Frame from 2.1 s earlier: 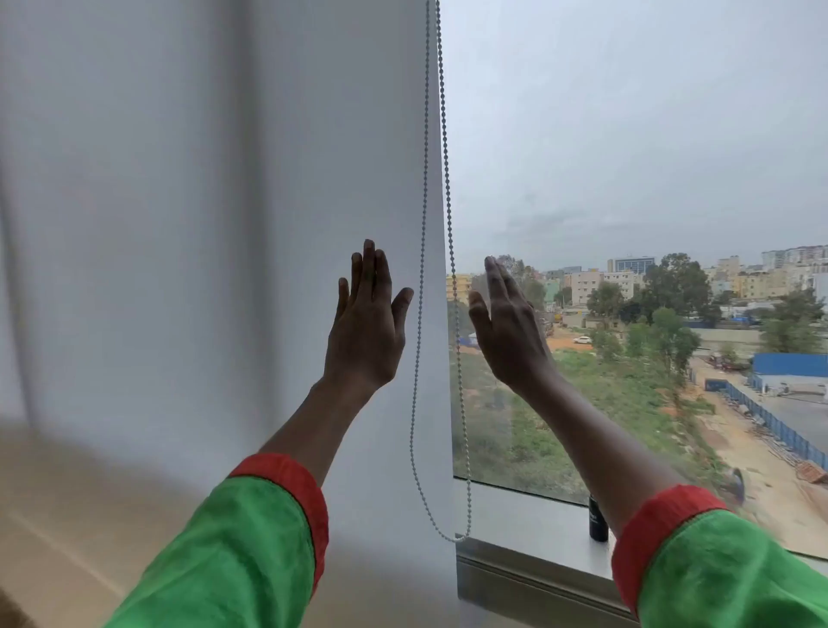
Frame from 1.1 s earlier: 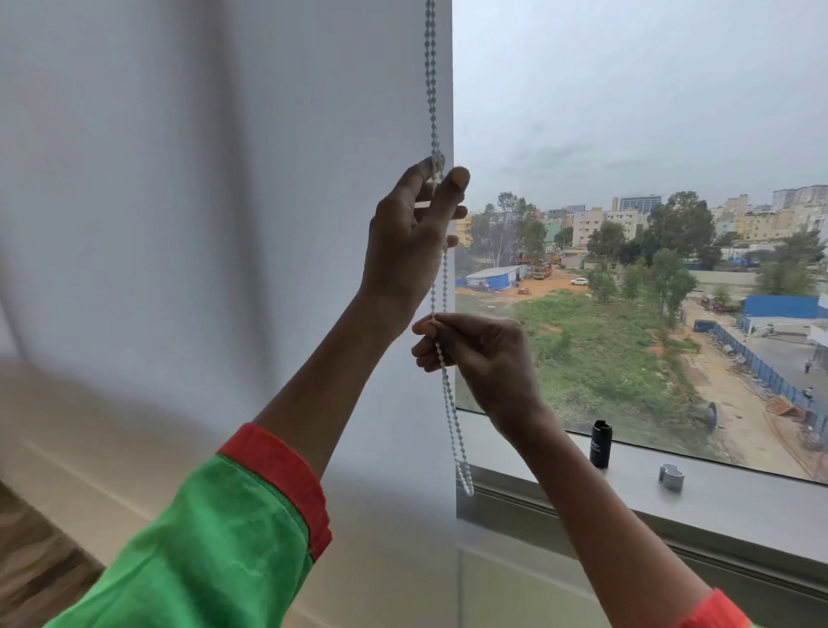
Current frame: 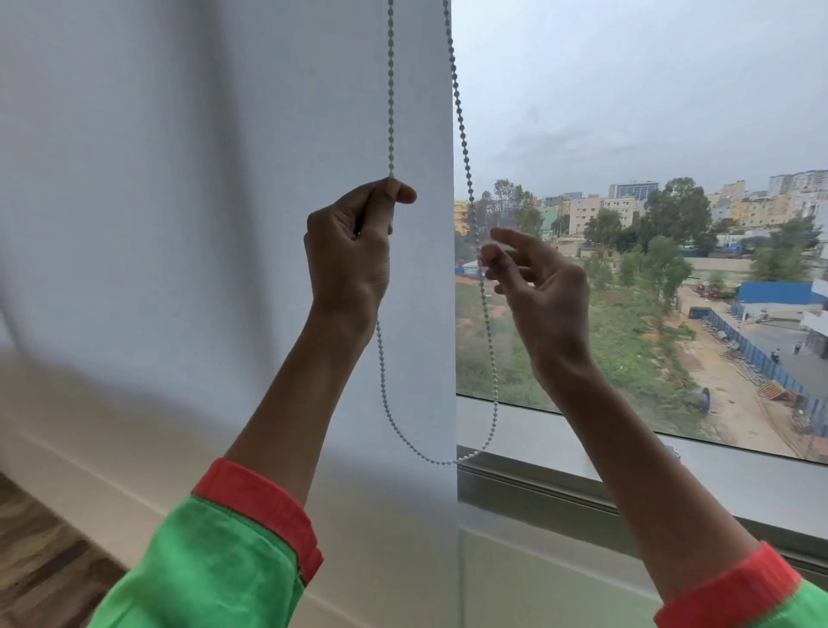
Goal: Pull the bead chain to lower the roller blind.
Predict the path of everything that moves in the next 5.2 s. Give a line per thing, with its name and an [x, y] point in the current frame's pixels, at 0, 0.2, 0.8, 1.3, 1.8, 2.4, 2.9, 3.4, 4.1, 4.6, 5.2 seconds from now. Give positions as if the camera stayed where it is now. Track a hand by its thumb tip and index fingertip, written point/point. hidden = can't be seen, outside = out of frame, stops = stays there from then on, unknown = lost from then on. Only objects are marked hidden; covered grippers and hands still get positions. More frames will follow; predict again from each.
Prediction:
white bead chain: [433, 259] [434, 256] [479, 257] [471, 228] [476, 228] [447, 222] [446, 235] [433, 222] [422, 193] [425, 207] [427, 215]
white roller blind: [228, 291] [228, 291] [228, 291] [228, 291] [203, 275] [206, 266] [198, 265] [204, 247] [223, 207] [209, 197] [196, 202]
left hand: [392, 184]/[414, 192] [412, 185]/[433, 190] [446, 184]/[457, 192] [435, 183]/[464, 190] [393, 165]/[373, 158] [449, 232]/[475, 229] [449, 326]/[477, 328] [424, 282]/[449, 270] [427, 215]/[456, 216] [434, 314]/[461, 314] [413, 318]/[446, 325]
right hand: [494, 242]/[500, 226] [490, 162]/[490, 152] [439, 107]/[416, 111] [495, 187]/[511, 176] [474, 234]/[457, 227] [441, 328]/[425, 318] [455, 184]/[430, 180] [433, 264]/[414, 256] [440, 388]/[423, 394] [455, 236]/[417, 215] [430, 228]/[411, 219]

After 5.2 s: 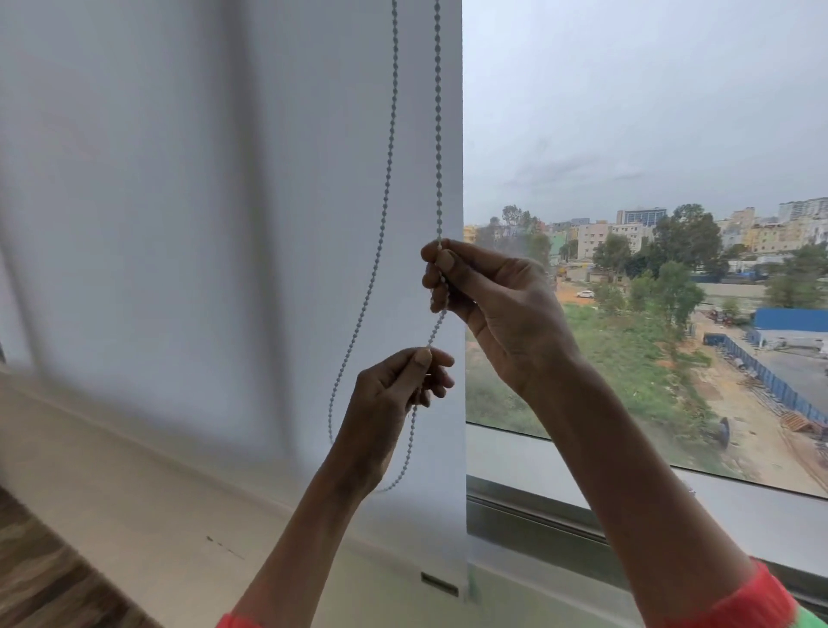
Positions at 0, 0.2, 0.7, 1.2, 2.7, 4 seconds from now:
white bead chain: [439, 253] [446, 261] [445, 263] [453, 263] [458, 255] [467, 237]
white roller blind: [233, 249] [242, 241] [254, 237] [249, 227] [232, 183] [233, 131]
left hand: [424, 349]/[456, 356] [410, 281]/[447, 277] [448, 183]/[479, 205] [462, 338]/[486, 362] [464, 264]/[496, 282] [471, 180]/[504, 208]
right hand: [442, 265]/[424, 257] [447, 300]/[431, 289] [446, 380]/[434, 377] [464, 194]/[433, 204] [479, 236]/[445, 240] [467, 334]/[439, 344]

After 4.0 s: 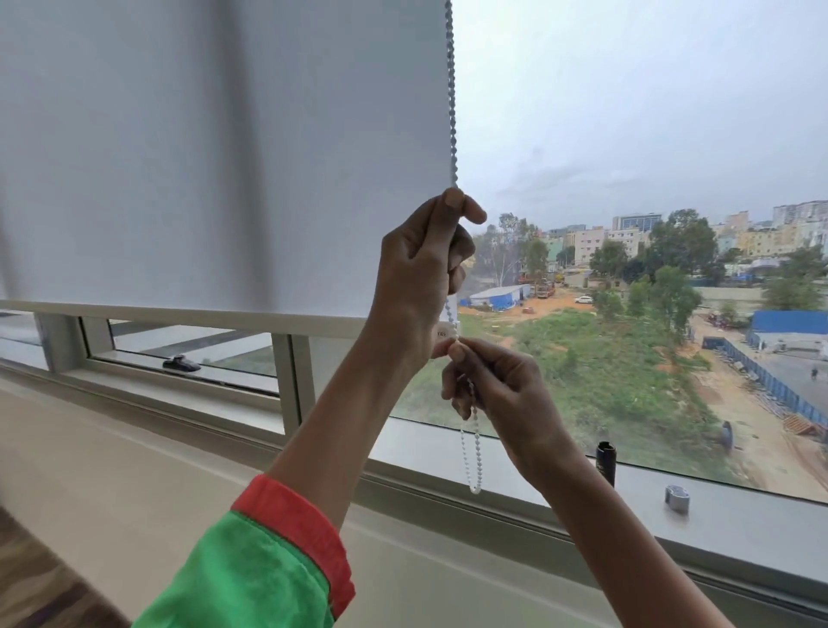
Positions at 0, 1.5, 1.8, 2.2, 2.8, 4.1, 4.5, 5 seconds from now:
white bead chain: [453, 253] [444, 266] [432, 264] [447, 274] [431, 287] [467, 279] [440, 280] [432, 276]
white roller blind: [226, 159] [225, 127] [224, 124] [224, 112] [231, 111] [52, 101] [43, 91] [5, 67]
left hand: [455, 200]/[486, 226] [439, 156]/[474, 173] [433, 212]/[464, 229] [452, 321]/[476, 344] [405, 193]/[442, 197] [415, 285]/[456, 299] [443, 151]/[476, 162] [440, 292]/[463, 309]
right hand: [456, 346]/[429, 356] [451, 328]/[426, 334] [496, 267]/[451, 270] [449, 155]/[414, 175] [428, 314]/[409, 335] [458, 241]/[438, 245] [440, 340]/[422, 348] [464, 287]/[433, 293]

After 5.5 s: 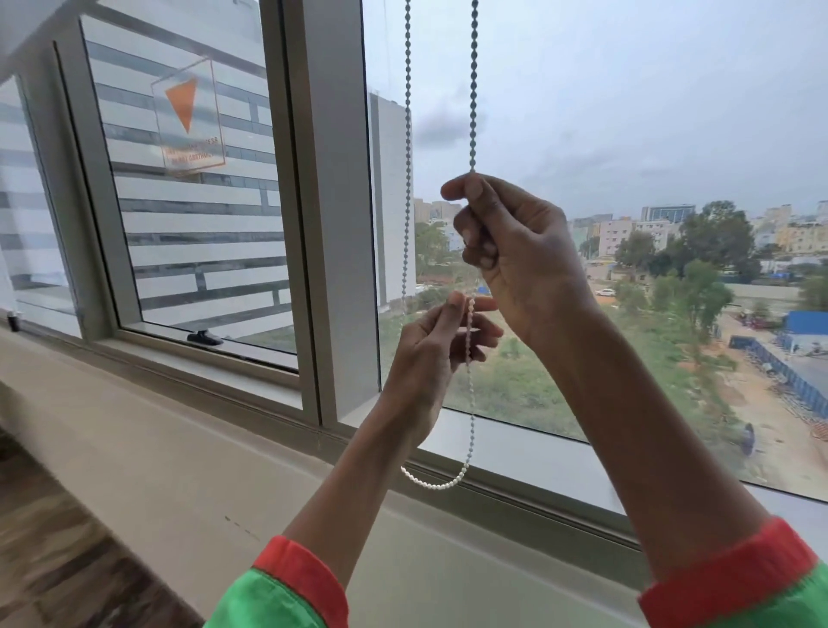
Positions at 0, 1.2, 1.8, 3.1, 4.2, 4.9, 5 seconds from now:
white bead chain: [471, 246] [479, 239] [476, 233] [487, 215] [488, 218] [464, 216] [468, 212]
left hand: [462, 292]/[500, 307] [480, 326]/[497, 356] [472, 119]/[504, 134] [465, 148]/[503, 165] [492, 318]/[506, 366] [474, 158]/[501, 198] [476, 182]/[501, 223]
right hand: [469, 188]/[444, 197] [488, 180]/[453, 188] [472, 290]/[454, 296] [487, 230]/[462, 241] [485, 178]/[460, 175] [468, 345]/[450, 349] [476, 341]/[455, 342]

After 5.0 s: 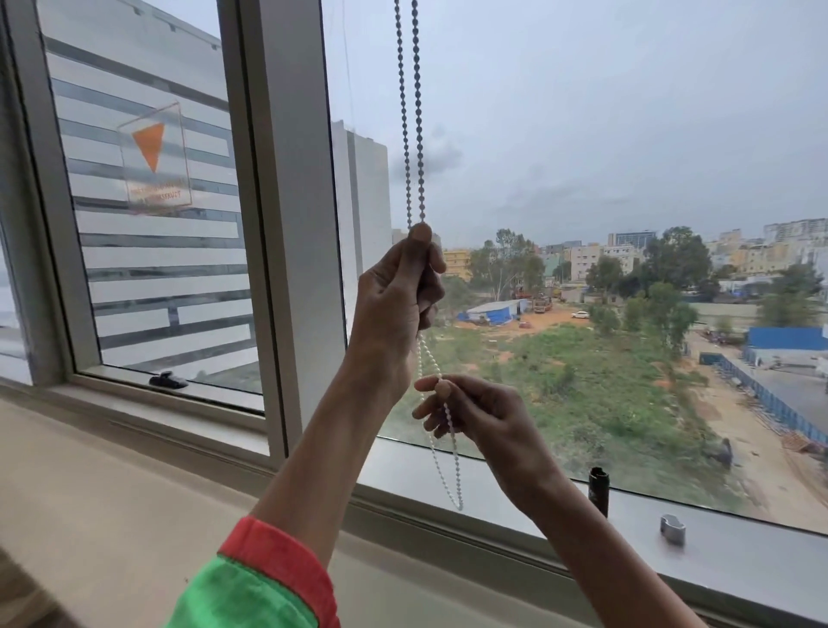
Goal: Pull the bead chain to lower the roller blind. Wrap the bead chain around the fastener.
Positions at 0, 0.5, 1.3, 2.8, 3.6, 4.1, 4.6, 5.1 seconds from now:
white bead chain: [420, 259] [421, 269] [451, 277] [444, 301] [438, 313] [416, 319] [400, 313] [406, 313]
black cylindrical fastener body: [598, 491] [598, 491] [598, 491] [604, 492] [465, 572] [454, 562] [453, 548] [464, 531]
small silver fastener cap: [673, 530] [673, 530] [673, 530] [673, 530] [673, 530] [673, 530] [673, 530] [622, 513]
left hand: [425, 232]/[449, 272] [425, 251]/[451, 294] [459, 261]/[485, 306] [451, 536]/[460, 535] [456, 533]/[455, 525] [447, 536]/[438, 519] [472, 541]/[464, 522] [472, 521]/[469, 505]
right hand: [436, 385]/[416, 386] [476, 218]/[432, 235] [449, 169]/[426, 164] [597, 498]/[605, 449] [451, 582]/[452, 559] [443, 564]/[459, 501] [456, 565]/[466, 480] [647, 513]/[632, 501]

